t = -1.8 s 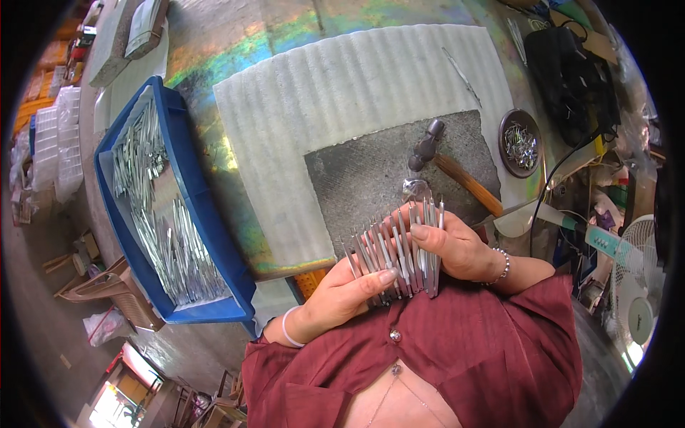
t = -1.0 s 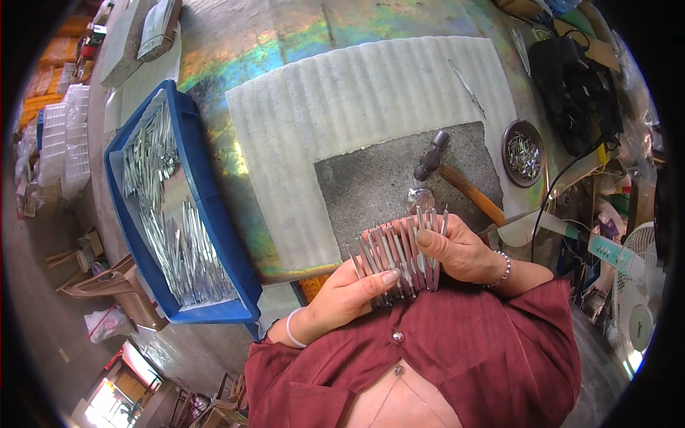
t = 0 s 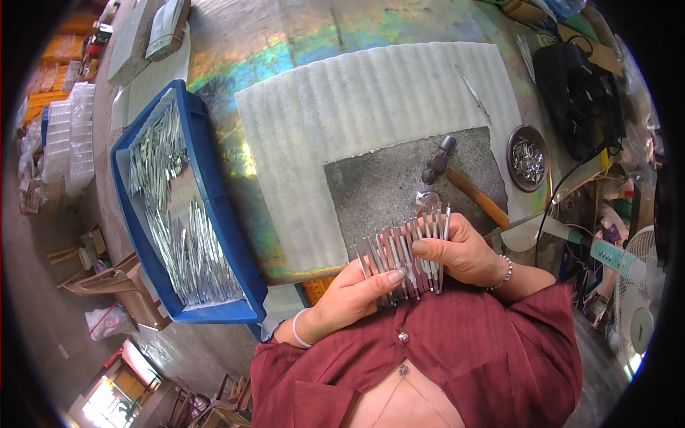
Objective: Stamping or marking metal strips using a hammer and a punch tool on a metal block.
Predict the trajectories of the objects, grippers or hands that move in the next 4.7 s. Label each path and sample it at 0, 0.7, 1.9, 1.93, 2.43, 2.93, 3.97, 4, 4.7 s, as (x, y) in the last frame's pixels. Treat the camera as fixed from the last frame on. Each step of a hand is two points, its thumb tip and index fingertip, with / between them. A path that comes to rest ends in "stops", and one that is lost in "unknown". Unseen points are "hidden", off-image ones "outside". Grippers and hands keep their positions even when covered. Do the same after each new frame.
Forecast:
bundle of silver metal strips: (406, 257) (408, 258) (407, 260) (406, 260) (404, 264) (375, 280) (346, 317) stops
left hand: (398, 276)/(412, 245) (394, 270)/(415, 247) (395, 275)/(414, 252) (395, 274)/(414, 251) (394, 275)/(411, 254) (357, 284)/(377, 267) (335, 324)/(350, 305) (334, 324)/(349, 305) (362, 335)/(365, 306)
right hand: (417, 245)/(400, 238) (419, 242)/(400, 236) (418, 242)/(393, 241) (418, 242)/(393, 241) (418, 242)/(396, 242) (383, 254)/(366, 252) (350, 300)/(339, 297) (350, 300)/(338, 297) (340, 319)/(334, 291)

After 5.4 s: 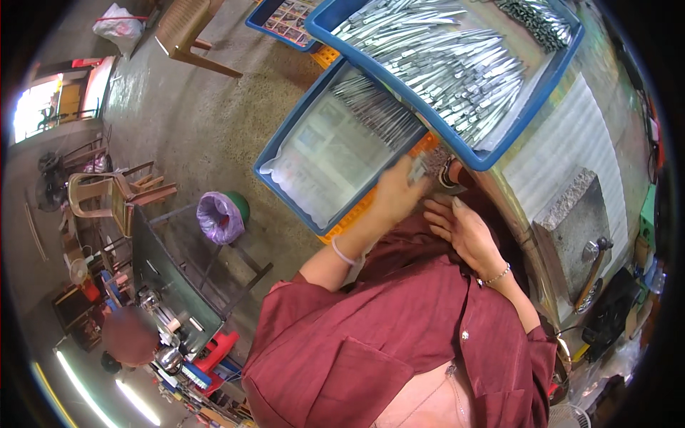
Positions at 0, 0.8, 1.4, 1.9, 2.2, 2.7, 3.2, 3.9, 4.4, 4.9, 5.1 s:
bundle of silver metal strips: (418, 169) (375, 132) (379, 150) hidden hidden hidden hidden hidden hidden hidden hidden
left hand: (428, 178)/(415, 169) (383, 134)/(377, 132) (379, 144)/(381, 146) (367, 145)/(371, 143) (336, 122)/(338, 117) (442, 33)/outside (436, 19)/outside (433, 14)/outside (428, 8)/outside outside outside
right hand: (458, 200)/(437, 198) (438, 233)/(433, 221) (439, 233)/(438, 221) (437, 234)/(434, 220) (442, 224)/(442, 212) (452, 221)/(449, 209) (455, 220)/(453, 204) (451, 217)/(448, 204) (447, 213)/(445, 204) stops

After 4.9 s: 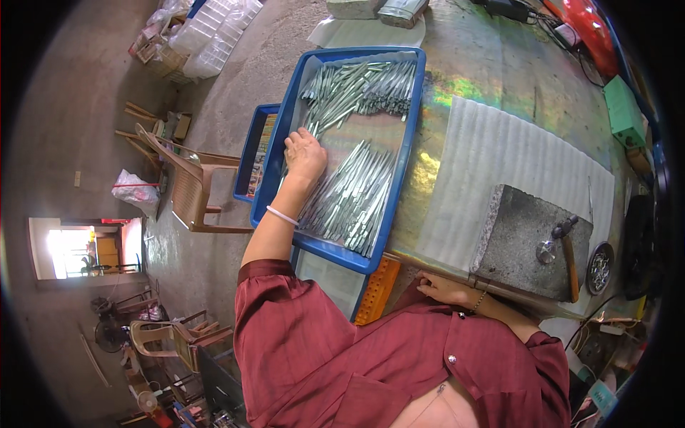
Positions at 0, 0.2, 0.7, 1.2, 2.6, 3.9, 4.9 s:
handful of silver metal strips: (303, 160) (301, 158) (303, 144) (300, 143) (536, 140) (547, 158) (547, 158)
wooden-handled ball-peen hammer: (568, 254) (568, 254) (568, 254) (568, 254) (568, 254) (568, 254) (584, 248)
left hand: (315, 147)/(301, 133) (309, 142)/(297, 134) (301, 135)/(295, 135) (300, 139)/(292, 136) (536, 143)/(535, 139) (530, 129)/(524, 107) unknown
right hand: (420, 289)/(418, 279) (419, 289)/(418, 280) (418, 283)/(416, 276) (418, 316)/(414, 302) (548, 321)/(550, 307) (597, 199)/(601, 182) (578, 274)/(587, 258)

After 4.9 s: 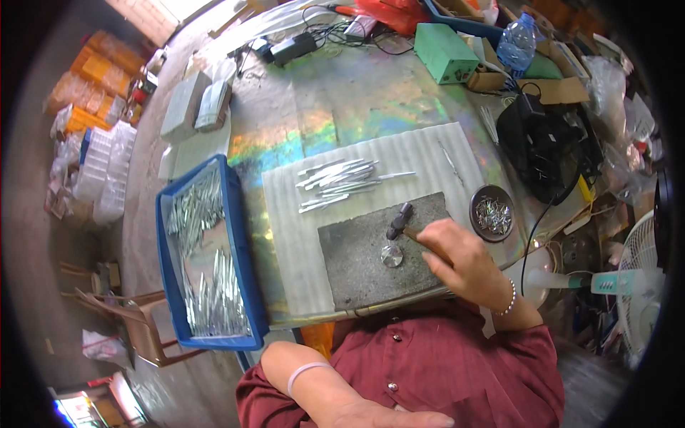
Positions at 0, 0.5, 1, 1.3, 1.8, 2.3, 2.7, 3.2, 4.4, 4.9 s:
wooden-handled ball-peen hammer: (413, 233) (446, 238) (423, 236) (422, 232) (423, 243) (426, 246) (455, 257) (481, 257) (491, 197) (510, 191)
left hand: outside (447, 314)/(449, 263) outside/(585, 387) (388, 229)/(406, 219) (389, 172)/(387, 164) unknown
right hand: (432, 254)/(427, 237) (398, 318)/(388, 297) (446, 260)/(447, 238) (435, 260)/(432, 237) (432, 267)/(432, 242) (437, 264)/(434, 245) (447, 269)/(450, 256) (465, 269)/(470, 258) (492, 209)/(498, 209) (500, 203)/(501, 206)

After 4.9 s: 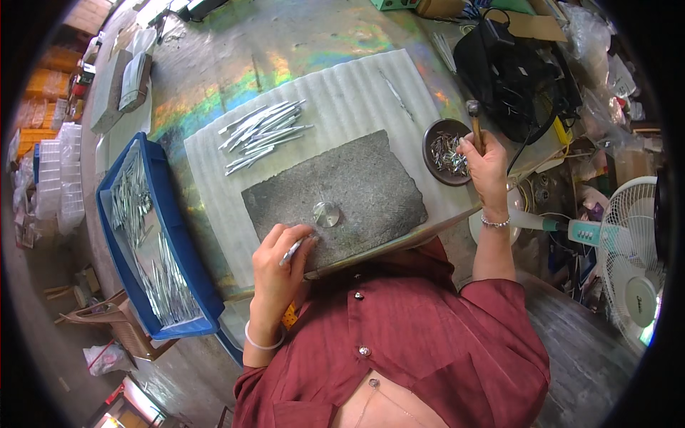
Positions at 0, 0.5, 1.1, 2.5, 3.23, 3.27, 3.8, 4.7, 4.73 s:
wooden-handled ball-peen hammer: (476, 128) (495, 136) (486, 362) (367, 227) (329, 241) (331, 240) (340, 228) stops
single silver metal strip: (291, 251) (264, 255) (279, 260) (291, 249) (286, 260) (287, 259) (288, 255) (280, 261) (281, 261)
tiny metal piece: hidden (464, 161) hidden (328, 257) (309, 261) (311, 259) (317, 256) (316, 262) (316, 261)
left hand: (310, 243)/(308, 234) (302, 258)/(304, 249) (305, 272)/(317, 265) (293, 252)/(308, 245) (285, 257)/(297, 253) (286, 256)/(297, 253) (297, 256)/(303, 255) (293, 261)/(300, 259) (292, 262)/(299, 260)
right hand: (464, 141)/(465, 145) (473, 144)/(473, 146) (580, 390)/(557, 400) (331, 261)/(331, 254) (320, 266)/(323, 248) (321, 265)/(326, 247) (325, 257)/(337, 245) (321, 266)/(322, 251) (321, 265)/(322, 251)

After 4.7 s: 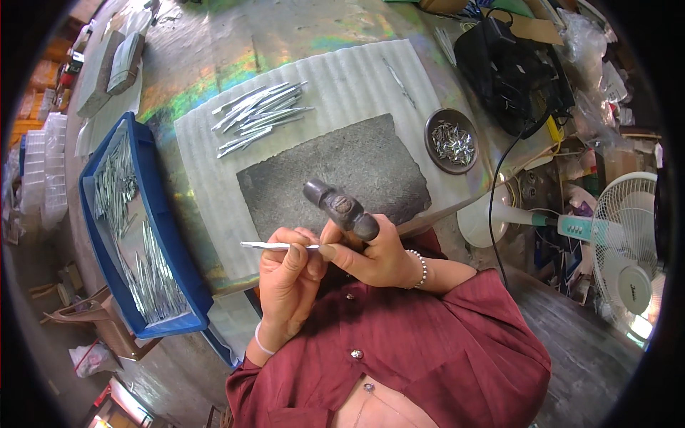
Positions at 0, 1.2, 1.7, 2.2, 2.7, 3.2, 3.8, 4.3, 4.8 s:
wooden-handled ball-peen hammer: (345, 217) (320, 224) (331, 208) (379, 203) (371, 173) (359, 174) (319, 188) (381, 173) (390, 179)
single silver metal strip: (280, 246) (269, 250) (274, 254) (288, 252) (266, 224) (277, 210) (266, 218) (261, 219) (274, 209)
tiny metal piece: (318, 247) (310, 247) (322, 246) (334, 245) (312, 228) (319, 211) (310, 220) (305, 220) (318, 212)
left hand: (293, 247)/(300, 245) (290, 249)/(291, 248) (290, 245)/(297, 243) (313, 251)/(318, 238) (293, 227)/(296, 220) (310, 210)/(310, 207) (298, 219)/(297, 215) (291, 219)/(292, 215) (305, 212)/(308, 207)
right hand: (323, 251)/(324, 236) (323, 249)/(329, 236) (327, 246)/(338, 234) (356, 234)/(350, 232) (362, 205)/(359, 173) (352, 210)/(348, 177) (336, 220)/(332, 182) (377, 199)/(367, 180) (376, 205)/(374, 188)

